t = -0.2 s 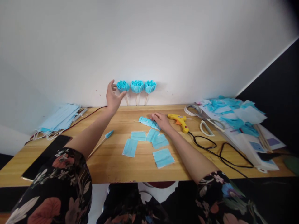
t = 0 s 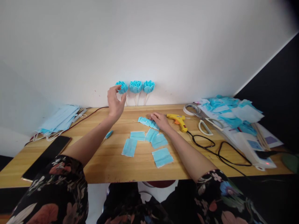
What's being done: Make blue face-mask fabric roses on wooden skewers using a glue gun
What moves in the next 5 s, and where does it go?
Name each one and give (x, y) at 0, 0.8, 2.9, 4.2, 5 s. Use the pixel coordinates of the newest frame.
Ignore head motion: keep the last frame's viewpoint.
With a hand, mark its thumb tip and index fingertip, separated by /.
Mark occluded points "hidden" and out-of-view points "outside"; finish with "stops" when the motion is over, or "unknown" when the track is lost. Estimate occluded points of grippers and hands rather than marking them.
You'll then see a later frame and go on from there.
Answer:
blue fabric rose on skewer: (136, 87) (135, 87) hidden (147, 117) (144, 109)
left hand: (125, 94)/(121, 86) (137, 97)/(135, 95) unknown
right hand: (151, 115)/(149, 119) (151, 115)/(149, 119) (144, 130)/(155, 97) (141, 124)/(146, 110) (142, 124)/(151, 98)

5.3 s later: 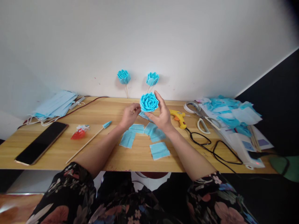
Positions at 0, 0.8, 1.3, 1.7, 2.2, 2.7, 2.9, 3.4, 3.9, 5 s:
blue fabric rose on skewer: (149, 103) (146, 102) (148, 106) (144, 107) (145, 108) (148, 109) (144, 107) stops
right hand: (144, 114)/(153, 92) (143, 115)/(152, 92) (143, 114)/(149, 98) (141, 116)/(147, 96) (140, 118)/(148, 95) (141, 117)/(147, 101) (140, 118)/(145, 97) (142, 116)/(146, 98) (141, 116)/(146, 101) (142, 115)/(146, 103)

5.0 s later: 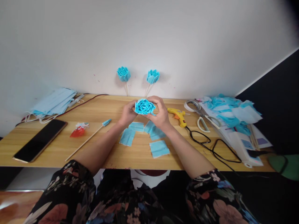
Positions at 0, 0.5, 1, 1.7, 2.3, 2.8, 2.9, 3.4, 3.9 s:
right hand: (142, 113)/(146, 101) (141, 116)/(147, 94) (141, 115)/(147, 98) (157, 103)/(151, 97) (156, 101)/(155, 104) (161, 98)/(154, 99) (161, 99)/(153, 99) (156, 101)/(153, 100) (158, 100)/(154, 102)

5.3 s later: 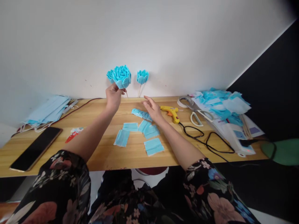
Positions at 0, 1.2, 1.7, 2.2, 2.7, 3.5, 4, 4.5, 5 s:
blue fabric rose on skewer: (122, 77) (128, 76) stops
blue fabric rose on skewer: (143, 77) (143, 77) (143, 77) (143, 77) (143, 77) (132, 94) (134, 102) (137, 105) (136, 105)
left hand: (123, 87)/(124, 87) (127, 87)/(129, 86) (129, 86)/(129, 86) (135, 92)/(136, 90) (140, 86)/(141, 86) (133, 101)/(134, 103) (132, 106)/(135, 105) (135, 107)/(136, 105) (135, 108)/(135, 106)
right hand: (144, 102)/(143, 96) (143, 107)/(141, 104) (143, 107)/(141, 104) (143, 107)/(140, 104) (142, 108)/(141, 104) (145, 105)/(141, 101) (135, 115)/(144, 90) (135, 113)/(137, 97) (134, 113)/(138, 100)

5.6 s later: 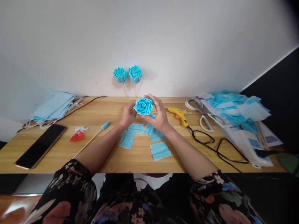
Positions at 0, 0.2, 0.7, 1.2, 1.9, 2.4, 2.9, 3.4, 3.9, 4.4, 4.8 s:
right hand: (140, 116)/(148, 94) (141, 115)/(148, 94) (141, 113)/(146, 101) (149, 113)/(150, 95) (154, 111)/(147, 102) (154, 110)/(146, 105) (153, 110)/(147, 101) (154, 110)/(146, 102) (154, 109)/(147, 101) (156, 108)/(149, 99) (156, 108)/(149, 100)

